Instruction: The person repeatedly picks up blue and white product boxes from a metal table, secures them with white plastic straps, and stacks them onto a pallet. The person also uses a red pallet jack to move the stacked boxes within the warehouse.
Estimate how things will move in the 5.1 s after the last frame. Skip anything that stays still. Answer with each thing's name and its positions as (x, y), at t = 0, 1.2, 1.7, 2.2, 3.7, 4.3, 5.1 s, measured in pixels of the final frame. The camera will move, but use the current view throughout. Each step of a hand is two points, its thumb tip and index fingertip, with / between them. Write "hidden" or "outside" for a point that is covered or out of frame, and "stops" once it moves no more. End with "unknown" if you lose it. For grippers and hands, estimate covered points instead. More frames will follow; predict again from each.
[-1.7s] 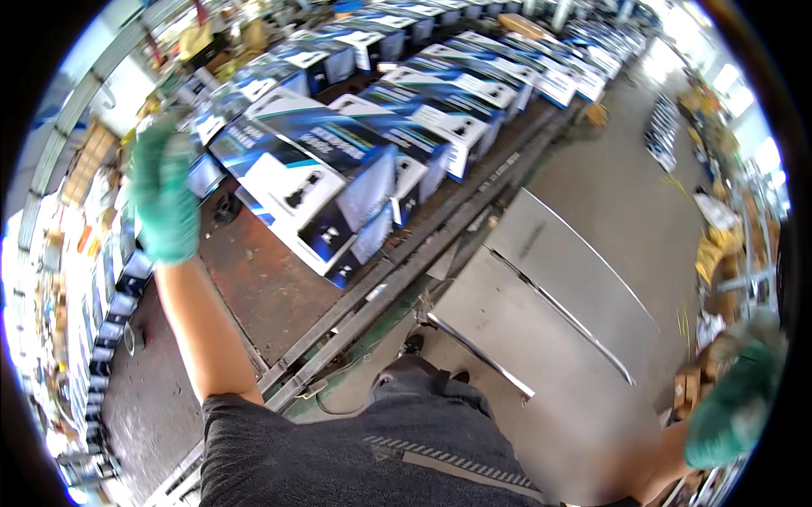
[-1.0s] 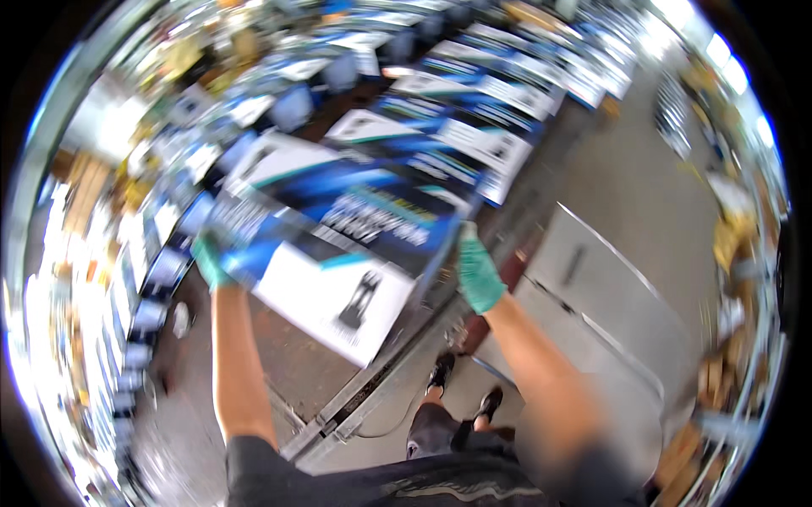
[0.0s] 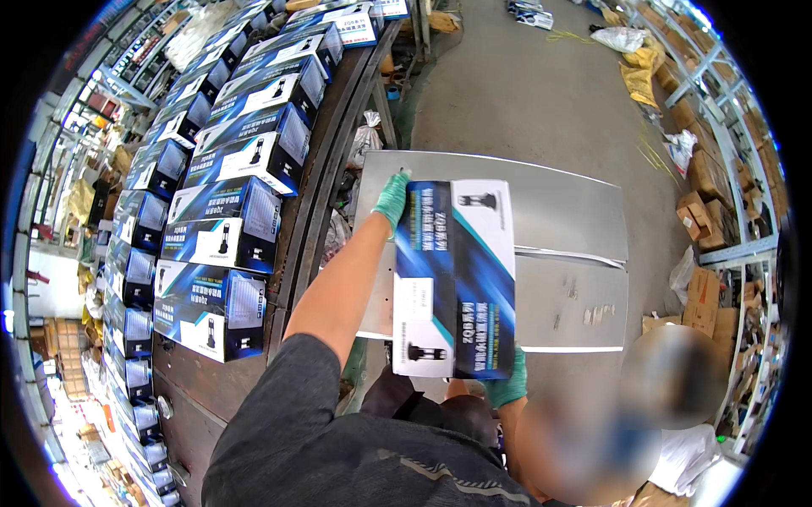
white plastic strap: (571, 256) (571, 256) (557, 264) (602, 216) (379, 168) (355, 237) (331, 189)
left hand: (402, 170)/(410, 176) (419, 318)/(399, 286) (402, 320)/(427, 300) (498, 219)/(487, 180) (389, 193)/(408, 210) (353, 229)/(364, 240) (250, 175)/(259, 163)
right hand: (509, 341)/(490, 329) (500, 282)/(516, 272) (575, 274)/(571, 254) (599, 220)/(598, 212) (523, 230)/(522, 224) (503, 222)/(515, 219) (500, 222)/(518, 221)

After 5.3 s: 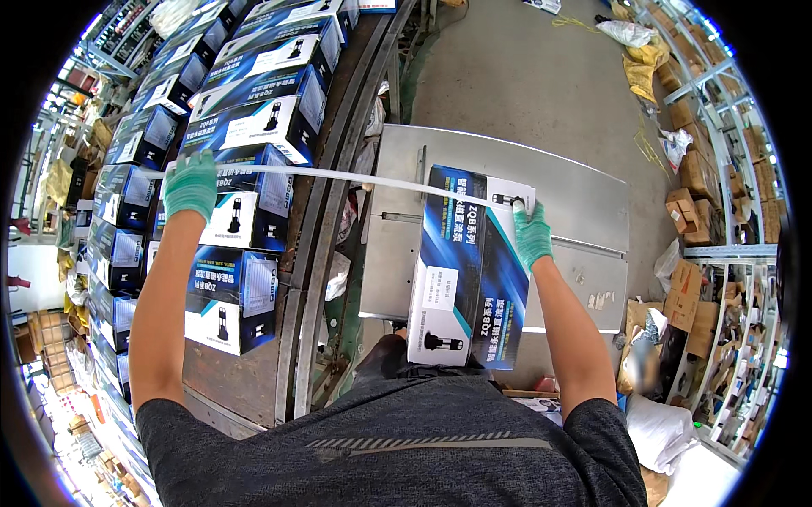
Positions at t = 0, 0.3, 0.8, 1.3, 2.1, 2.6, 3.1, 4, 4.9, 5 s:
blue and white product box: (472, 266) (469, 266) (468, 264) (467, 263) (471, 266) (456, 266) (433, 262) (457, 163) (504, 175) (504, 175)
white plastic strap: (349, 176) (345, 139) (381, 171) (393, 178) (470, 205) (461, 201) (440, 198) (467, 103) (514, 117) (514, 117)
white plastic strap: hidden hidden hidden hidden hidden hidden hidden (571, 243) (641, 235) (660, 230)
left hand: (205, 166)/(208, 148) (271, 154)/(284, 156) (367, 197)/(376, 196) (393, 203)/(400, 199) (393, 266)/(394, 256) (393, 318)/(401, 314) (384, 315)/(399, 310) (406, 216)/(400, 217) (450, 218)/(449, 198) (500, 233)/(510, 222)
right hand: (515, 202)/(530, 200) (518, 204)/(532, 202) (524, 205)/(536, 202) (526, 204)/(533, 204) (518, 203)/(527, 204) (523, 258)/(516, 251) (491, 319)/(479, 317) (492, 239)/(484, 233) (682, 258)/(688, 245) (690, 253)/(699, 235)

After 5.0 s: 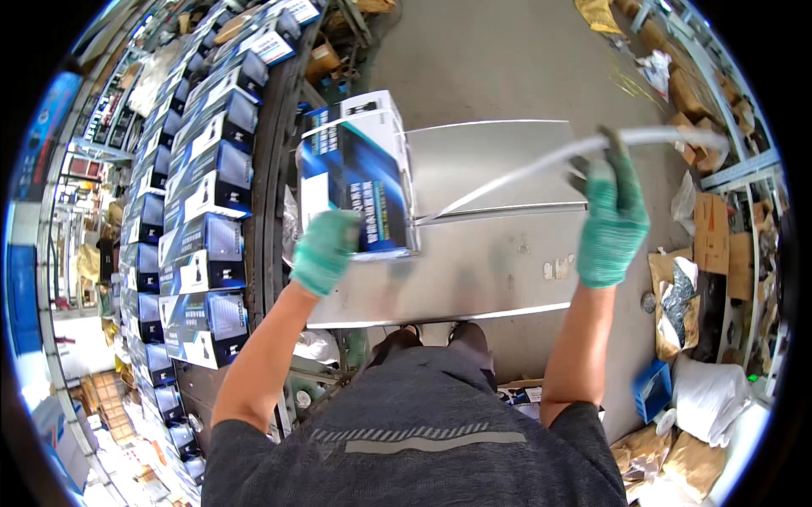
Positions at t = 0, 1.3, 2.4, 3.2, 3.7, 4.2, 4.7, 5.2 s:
blue and white product box: (358, 177) (361, 176) (362, 173) (353, 174) (354, 178) (394, 205) (394, 270) (410, 325)
white plastic strap: (343, 120) (342, 119) (347, 118) (344, 120) (339, 125) (432, 147) (404, 259) (417, 294)
white plastic strap: (558, 155) (265, 181) (364, 215) (379, 218) (373, 223) (362, 254) (323, 227) (331, 282)
left hand: (352, 233)/(355, 220) (221, 230)/(229, 223) (318, 227)/(321, 219) (333, 219)/(314, 203) (327, 224)/(313, 210) (327, 216)/(322, 194) (337, 168)/(351, 168) (346, 202)/(359, 205)
right hand: (593, 166)/(604, 132) (396, 184)/(432, 176) (407, 188)/(431, 180) (402, 194)/(426, 185) (357, 116)/(370, 88) (457, 165)/(482, 161) (455, 319)/(442, 313) (471, 386)/(455, 374)

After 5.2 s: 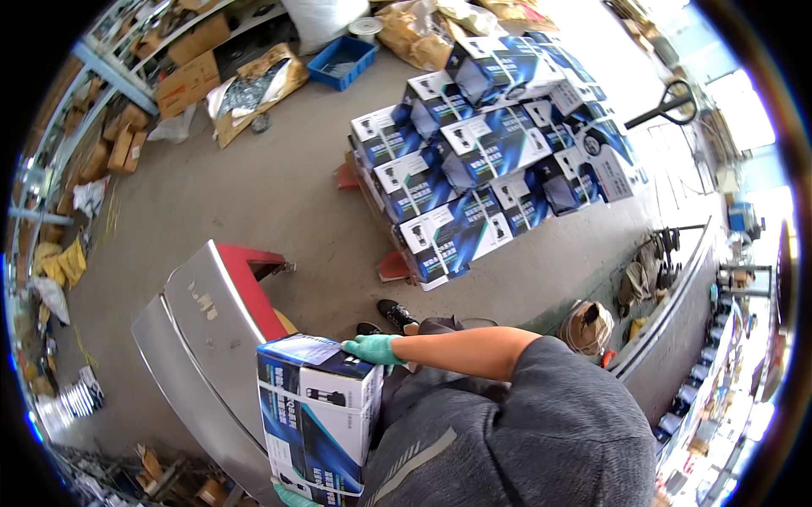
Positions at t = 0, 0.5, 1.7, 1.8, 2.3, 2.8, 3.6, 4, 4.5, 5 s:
blue and white product box: (317, 418) (435, 305) (526, 201) (522, 204) (528, 198) (528, 198) hidden hidden hidden hidden
blue and white product box: outside outside outside outside outside outside outside outside (456, 501) (468, 478)
white plastic strap: (311, 401) (445, 280) (537, 196) (540, 195) hidden hidden hidden hidden hidden hidden
white plastic strap: (317, 485) (359, 364) (493, 237) (492, 237) hidden hidden hidden hidden hidden hidden
left hand: (267, 479)/(270, 464) (310, 313)/(330, 308) (469, 208)/(447, 205) (471, 208)/(444, 204) (448, 298)/(433, 291) (390, 462)/(383, 463) outside outside outside/(529, 502) outside
right hand: (341, 345)/(350, 351) (498, 275)/(481, 287) (532, 229)/(522, 223) (526, 236)/(513, 232) (505, 259)/(501, 264) (426, 237)/(426, 238) outside outside outside (418, 463)/(429, 448)

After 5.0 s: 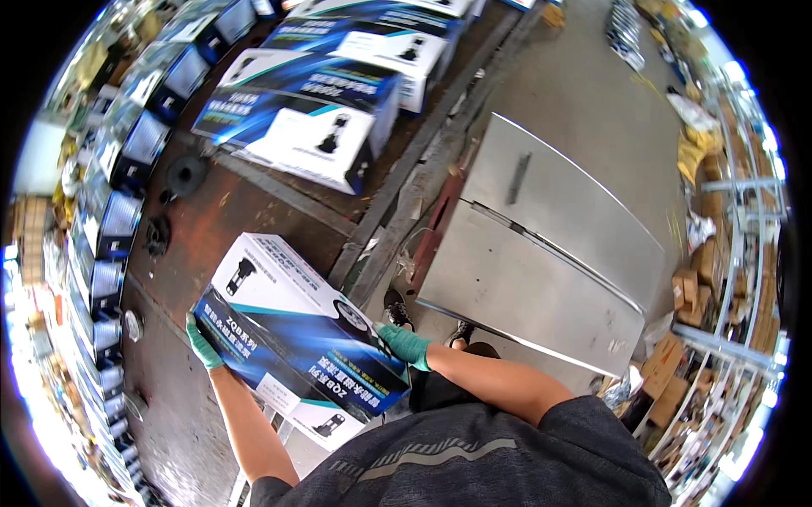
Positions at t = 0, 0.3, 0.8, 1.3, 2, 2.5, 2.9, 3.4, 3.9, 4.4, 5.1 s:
blue and white product box: (302, 342) (379, 316) (531, 287) (541, 284) (508, 273) (501, 266) (545, 285) (545, 285) (545, 288) (548, 286) (547, 281)
white plastic strap: (571, 264) (571, 264) (571, 264) (571, 264) (571, 264) (587, 276) (656, 263) (480, 94) (478, 152) (483, 160) (494, 189)
left hand: (189, 311)/(210, 297) (275, 252)/(296, 242) (552, 216)/(527, 179) (518, 306)/(501, 263) (489, 288)/(475, 249) (482, 281)/(472, 247) (602, 329)/(613, 321) (501, 170)/(510, 153) (377, 112)/(379, 91) (430, 153)/(441, 153) (437, 171)/(439, 169)
right hand: (374, 325)/(369, 338) (460, 324)/(440, 340) (580, 323)/(552, 316) (587, 295)/(578, 281) (574, 296)/(574, 283) (613, 298)/(613, 287) (677, 285)/(678, 277) (736, 258)/(759, 252) (595, 231)/(604, 236) (599, 238)/(612, 243) (602, 239)/(614, 245)

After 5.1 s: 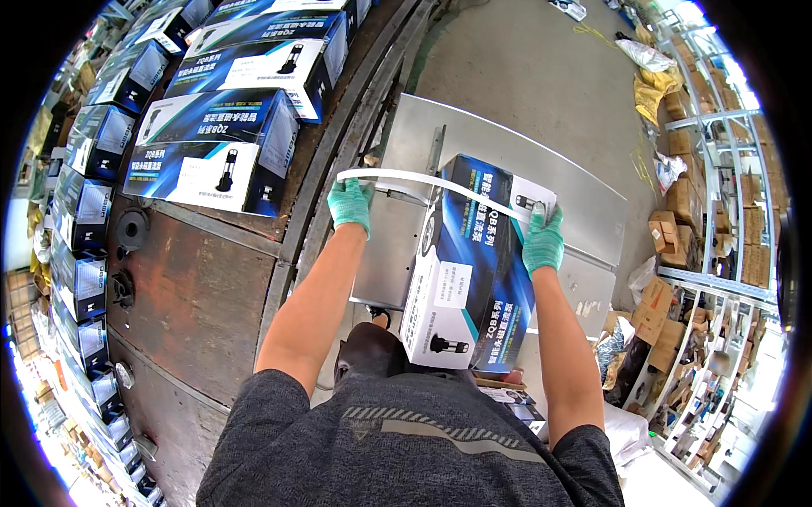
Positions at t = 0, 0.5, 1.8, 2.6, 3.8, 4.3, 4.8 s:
blue and white product box: (477, 264) (478, 264) (487, 267) (458, 261) (485, 171) (490, 169) (648, 258)
white plastic strap: (412, 176) (423, 179) (479, 202) (466, 197) (505, 110) (504, 108) (678, 222)
white plastic strap: hidden hidden hidden hidden (566, 251) (563, 244) (627, 85)
left hand: (350, 172)/(354, 169) (369, 175)/(375, 178) (386, 283)/(385, 266) (375, 303)/(390, 298) (396, 201)/(381, 203) (400, 207)/(369, 196) (545, 229)/(556, 222)
right hand: (538, 206)/(558, 207) (538, 207)/(557, 207) (533, 205)/(554, 205) (478, 323)/(458, 317) (602, 270)/(610, 267) (632, 267)/(630, 264) (645, 245)/(667, 220)

